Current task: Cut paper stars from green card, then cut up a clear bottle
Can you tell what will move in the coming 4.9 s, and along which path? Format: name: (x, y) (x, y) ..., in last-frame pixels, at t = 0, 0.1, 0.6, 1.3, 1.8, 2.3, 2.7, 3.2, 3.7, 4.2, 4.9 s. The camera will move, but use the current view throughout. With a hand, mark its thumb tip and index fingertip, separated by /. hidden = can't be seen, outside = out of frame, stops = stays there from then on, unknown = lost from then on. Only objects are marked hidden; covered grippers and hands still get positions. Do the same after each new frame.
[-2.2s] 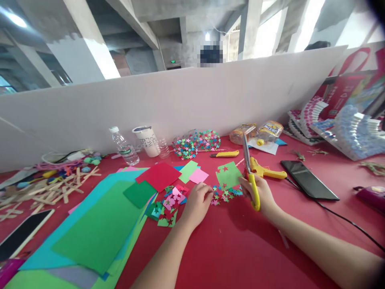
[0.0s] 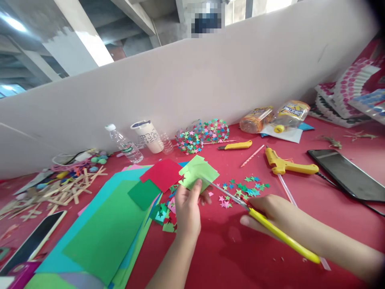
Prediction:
right hand: (238, 219)/(262, 223) (237, 219)/(263, 223) (238, 222)/(262, 228) (236, 220)/(262, 235) (234, 225)/(262, 238) (236, 223)/(260, 239) (234, 225)/(261, 234) (242, 224)/(262, 245) (239, 221)/(264, 248) (236, 220)/(260, 243) (233, 218)/(257, 237)

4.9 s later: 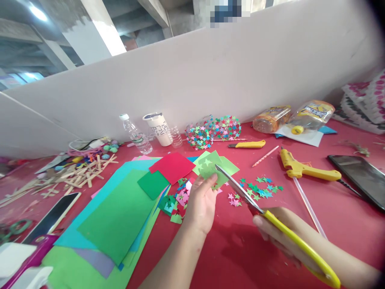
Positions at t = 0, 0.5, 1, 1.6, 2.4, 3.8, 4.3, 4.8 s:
left hand: (215, 175)/(212, 175) (209, 172)/(207, 173) (206, 172)/(205, 179) (210, 176)/(214, 175) (214, 175)/(218, 186) (211, 174)/(208, 192) (208, 174)/(208, 179) (214, 176)/(214, 177)
right hand: (247, 215)/(269, 237) (252, 222)/(279, 242) (253, 226)/(272, 243) (253, 223)/(274, 241) (250, 218)/(277, 239) (249, 221)/(278, 238) (255, 217)/(274, 241) (255, 222)/(266, 248)

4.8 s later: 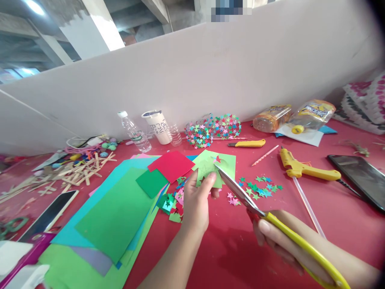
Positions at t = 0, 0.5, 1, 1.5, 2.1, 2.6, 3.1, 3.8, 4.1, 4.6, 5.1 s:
left hand: (213, 175)/(214, 176) (216, 175)/(216, 178) (213, 174)/(212, 179) (207, 170)/(206, 172) (208, 170)/(206, 169) (205, 168)/(206, 169) (210, 171)/(212, 173) stops
right hand: (255, 221)/(265, 247) (252, 217)/(267, 246) (251, 217)/(272, 241) (246, 215)/(272, 236) (243, 223)/(268, 239) (248, 234)/(273, 245) (250, 227)/(274, 245) (249, 224)/(273, 242) (255, 228)/(272, 244) (248, 223)/(275, 239) (247, 221)/(276, 238)

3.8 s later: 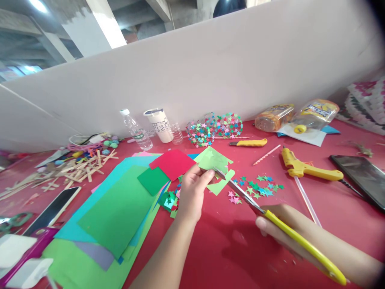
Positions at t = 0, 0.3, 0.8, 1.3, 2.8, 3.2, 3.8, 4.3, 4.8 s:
yellow-handled scissors: (266, 214) (268, 214) (268, 213) (268, 214) (267, 214) (268, 213) (266, 215) (271, 207) (267, 213)
light green card with star cutouts: (215, 167) (215, 167) (215, 167) (215, 167) (220, 168) (216, 169) (213, 164) stops
left hand: (213, 171)/(215, 171) (214, 171)/(214, 173) (213, 171)/(214, 172) (213, 171)/(215, 172) (219, 173)/(217, 175) (213, 173)/(213, 175) (211, 168)/(211, 167) (209, 170)/(209, 174) (208, 170)/(207, 175)
right hand: (250, 222)/(275, 240) (256, 225)/(273, 242) (249, 221)/(276, 238) (248, 219)/(277, 236) (252, 216)/(274, 242) (250, 215)/(273, 234) (247, 220)/(270, 237) (258, 213)/(264, 235) (258, 225)/(273, 239)

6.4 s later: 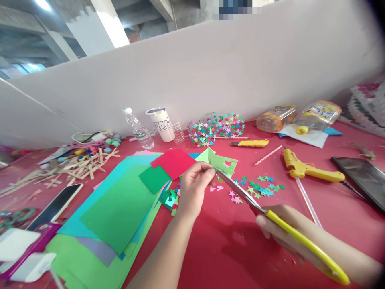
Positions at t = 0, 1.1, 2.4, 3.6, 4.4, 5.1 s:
light green card with star cutouts: (221, 165) (220, 165) (219, 167) (218, 164) (221, 164) (213, 160)
right hand: (250, 217)/(278, 237) (257, 214)/(274, 238) (253, 218)/(276, 240) (247, 214)/(271, 240) (247, 214)/(269, 238) (256, 225)/(279, 243)

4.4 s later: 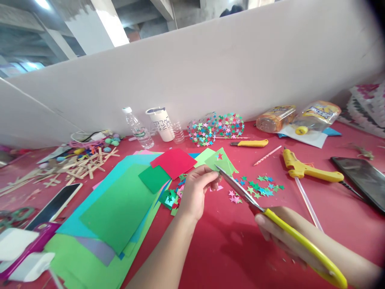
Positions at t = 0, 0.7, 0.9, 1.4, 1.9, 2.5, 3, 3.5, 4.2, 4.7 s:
light green card with star cutouts: (220, 164) (212, 160) (203, 159) (214, 172) (216, 174) (219, 169) (216, 163) stops
left hand: (217, 174)/(219, 180) (209, 169)/(208, 175) (199, 168)/(199, 173) (208, 175)/(211, 182) (210, 178)/(214, 181) (217, 170)/(217, 173) (212, 171)/(213, 175) (213, 172)/(215, 174) (210, 170)/(212, 174) (210, 170)/(212, 174)
right hand: (247, 214)/(268, 238) (255, 225)/(278, 243) (259, 227)/(277, 240) (255, 222)/(276, 241) (254, 220)/(269, 245) (249, 214)/(271, 236) (248, 220)/(273, 236) (246, 218)/(269, 238) (257, 224)/(271, 236) (254, 222)/(279, 235)

